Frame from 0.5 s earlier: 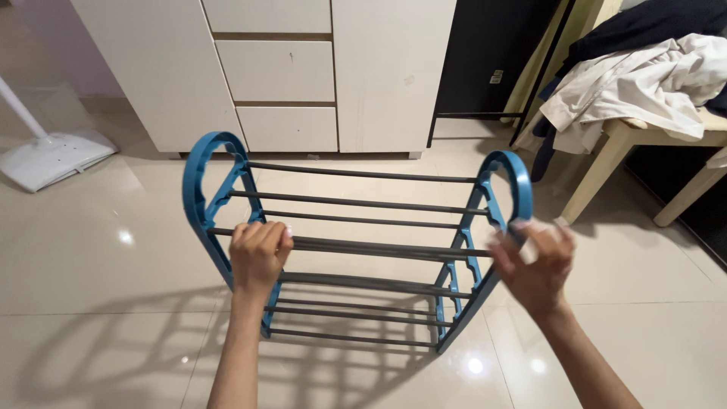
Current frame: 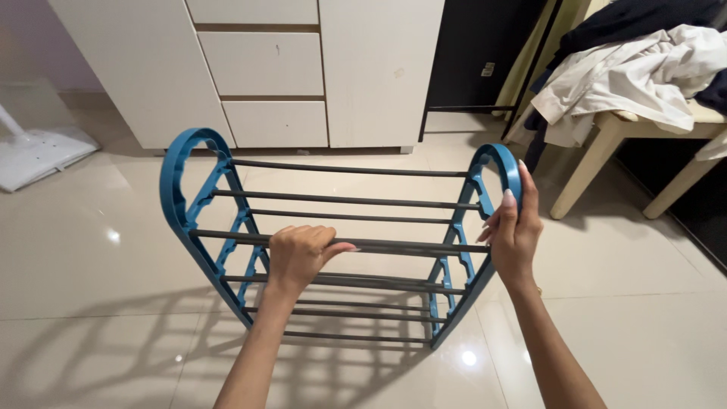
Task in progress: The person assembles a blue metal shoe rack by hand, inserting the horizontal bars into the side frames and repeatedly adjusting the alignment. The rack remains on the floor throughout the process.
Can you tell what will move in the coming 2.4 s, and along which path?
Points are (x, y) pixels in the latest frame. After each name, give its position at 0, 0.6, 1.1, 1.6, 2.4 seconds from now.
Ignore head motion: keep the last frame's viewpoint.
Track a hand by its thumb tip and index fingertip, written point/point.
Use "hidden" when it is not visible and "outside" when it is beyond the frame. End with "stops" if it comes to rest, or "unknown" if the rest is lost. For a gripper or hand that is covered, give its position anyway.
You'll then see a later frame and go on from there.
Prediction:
left hand: (356, 248)/(318, 251) (353, 256)/(335, 251) (306, 259)/(281, 255) (305, 263)/(285, 258) (313, 219)/(290, 225)
right hand: (509, 193)/(517, 164) (479, 206)/(506, 186) (365, 251)/(374, 249) (350, 262)/(370, 244) (347, 242)/(386, 231)

